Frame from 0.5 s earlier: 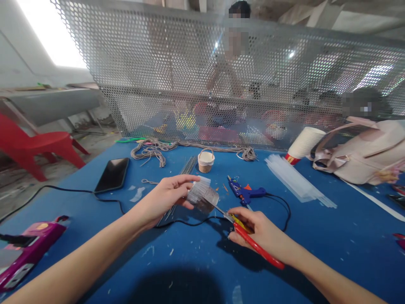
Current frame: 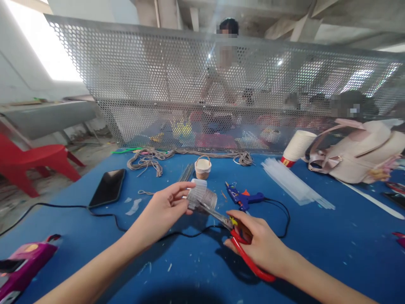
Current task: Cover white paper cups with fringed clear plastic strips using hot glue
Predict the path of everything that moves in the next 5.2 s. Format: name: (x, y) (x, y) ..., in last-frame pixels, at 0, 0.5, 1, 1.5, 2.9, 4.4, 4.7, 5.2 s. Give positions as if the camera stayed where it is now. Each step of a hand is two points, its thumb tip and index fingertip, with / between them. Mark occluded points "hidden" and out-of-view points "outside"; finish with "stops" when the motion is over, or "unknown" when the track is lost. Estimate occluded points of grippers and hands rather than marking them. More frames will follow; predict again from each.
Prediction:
red and yellow scissors: (233, 228) (232, 224) (232, 218) (231, 223) (233, 224) (230, 224) (230, 227) (232, 230)
twine-wrapped cup with plastic mesh strip: (202, 197) (203, 194) (203, 194) (206, 196) (209, 198) (206, 196) (207, 203) (208, 199)
left hand: (193, 200)/(197, 188) (192, 201)/(196, 188) (193, 200)/(194, 187) (197, 203)/(198, 191) (201, 206)/(199, 194) (197, 200)/(192, 198) (198, 198)/(199, 196) (193, 205)/(191, 196)
right hand: (226, 242)/(225, 216) (227, 234)/(228, 209) (229, 228)/(232, 205) (226, 236)/(226, 209) (223, 238)/(226, 215) (218, 236)/(223, 217) (222, 239)/(225, 217) (222, 242)/(228, 219)

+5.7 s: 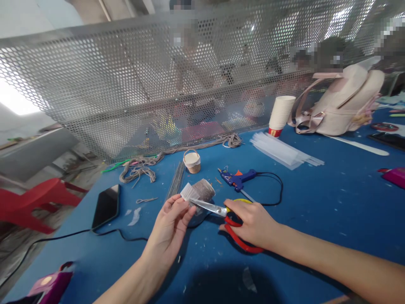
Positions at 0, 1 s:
right hand: (220, 228)/(224, 209) (232, 225)/(224, 207)

